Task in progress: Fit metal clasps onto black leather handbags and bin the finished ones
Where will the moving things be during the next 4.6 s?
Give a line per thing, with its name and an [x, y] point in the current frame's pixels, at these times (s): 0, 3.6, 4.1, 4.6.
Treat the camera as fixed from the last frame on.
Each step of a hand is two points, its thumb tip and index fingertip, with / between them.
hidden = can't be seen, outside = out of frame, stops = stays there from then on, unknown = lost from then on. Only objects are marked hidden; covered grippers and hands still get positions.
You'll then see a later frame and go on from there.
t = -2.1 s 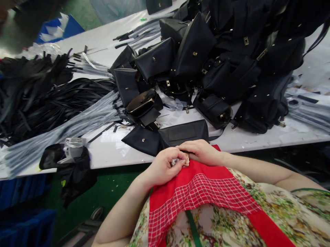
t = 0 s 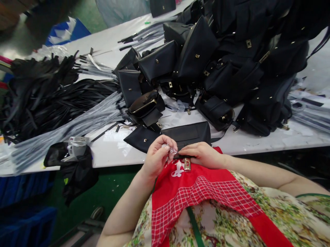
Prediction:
black leather handbag: hidden hidden [196, 97] [180, 124]

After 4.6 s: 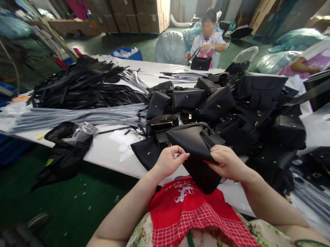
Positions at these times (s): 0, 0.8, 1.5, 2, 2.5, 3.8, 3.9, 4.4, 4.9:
black leather handbag: [199, 152] [200, 158] [198, 161] [200, 161] [204, 155] [186, 155] stops
left hand: [189, 155]/[185, 159] [185, 169]/[184, 171] [191, 164]/[181, 156] [186, 168]/[182, 159] [208, 149]/[204, 140] [175, 170]/[173, 168] stops
right hand: [206, 162]/[207, 165] [207, 165]/[208, 168] [200, 184]/[200, 184] [221, 175]/[216, 171] [195, 164]/[193, 170] [181, 176]/[178, 175] [179, 174]/[178, 173] [178, 171]/[180, 171] [176, 169]/[179, 171]

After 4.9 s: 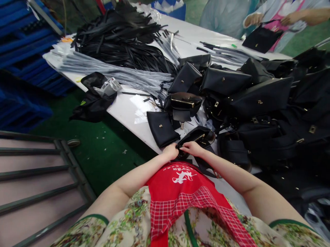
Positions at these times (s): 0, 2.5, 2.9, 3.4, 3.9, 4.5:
black handbag with open zip top: [183, 106] [183, 106] [182, 106] [196, 130] [194, 144] [196, 142]
left hand: [178, 149]/[178, 146] [150, 135]/[153, 137] [145, 142]/[148, 143] [159, 134]/[161, 132] [182, 138]/[183, 131] [183, 130]/[185, 127]

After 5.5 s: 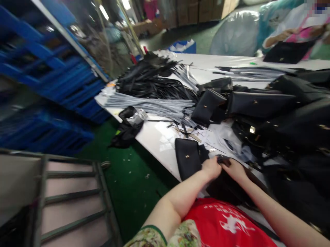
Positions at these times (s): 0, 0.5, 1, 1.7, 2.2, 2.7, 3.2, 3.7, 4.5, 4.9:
black handbag with open zip top: [237, 182] [227, 179] [235, 181] [239, 178] [296, 186] [280, 203] [259, 218] [261, 212] [255, 197] [255, 196]
left hand: [217, 165]/[217, 160] [217, 165]/[215, 160] [216, 162]/[216, 158] [195, 162]/[197, 162] [210, 165]/[211, 163] [250, 176]/[248, 171] [250, 157]/[232, 135] [247, 160]/[240, 157] [237, 184]/[226, 186] [230, 181]/[224, 185]
right hand: [220, 163]/[221, 164] [222, 168]/[216, 166] [222, 171]/[218, 161] [236, 188]/[236, 185] outside/[313, 176] [304, 183]/[274, 177] [253, 175]/[237, 175] [240, 168]/[230, 159] [231, 192]/[222, 188] [227, 195]/[226, 197]

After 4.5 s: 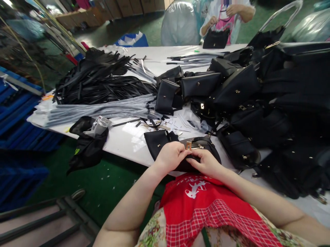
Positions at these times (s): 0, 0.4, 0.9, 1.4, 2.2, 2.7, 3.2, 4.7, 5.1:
black handbag with open zip top: [196, 154] [197, 154] [194, 157] [193, 158] [191, 158] [192, 158] [191, 159] [194, 157] [189, 164]
left hand: [190, 151]/[184, 157] [186, 151]/[183, 157] [184, 159]/[189, 154] [185, 157]/[186, 158] [187, 166]/[186, 164] [186, 159]/[187, 159] [182, 150]/[180, 153] [186, 166]/[182, 170] [172, 154]/[172, 157]
right hand: [188, 159]/[183, 159] [187, 163]/[187, 165] [191, 164]/[188, 163] [192, 169]/[189, 169] [194, 167]/[190, 167] [194, 168]/[191, 168] [192, 168]/[191, 170] [196, 170]/[192, 170] [191, 170]/[191, 169]

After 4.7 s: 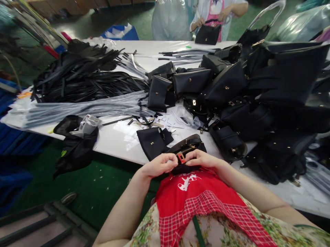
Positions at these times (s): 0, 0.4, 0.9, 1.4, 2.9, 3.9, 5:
black handbag with open zip top: [186, 152] [182, 160] [190, 158] [192, 140] hidden hidden hidden
small black handbag with gold clasp: [152, 142] [152, 142] [152, 142] [152, 142] [145, 152] hidden [185, 138]
left hand: [178, 162]/[174, 166] [164, 151]/[164, 154] [191, 161]/[190, 165] [161, 141]/[162, 148] [142, 153]/[146, 152] [168, 154]/[169, 154] [183, 150]/[184, 152]
right hand: [188, 164]/[184, 165] [184, 165]/[183, 164] [186, 170]/[187, 166] [218, 118]/[216, 119] [174, 137]/[173, 138] unknown

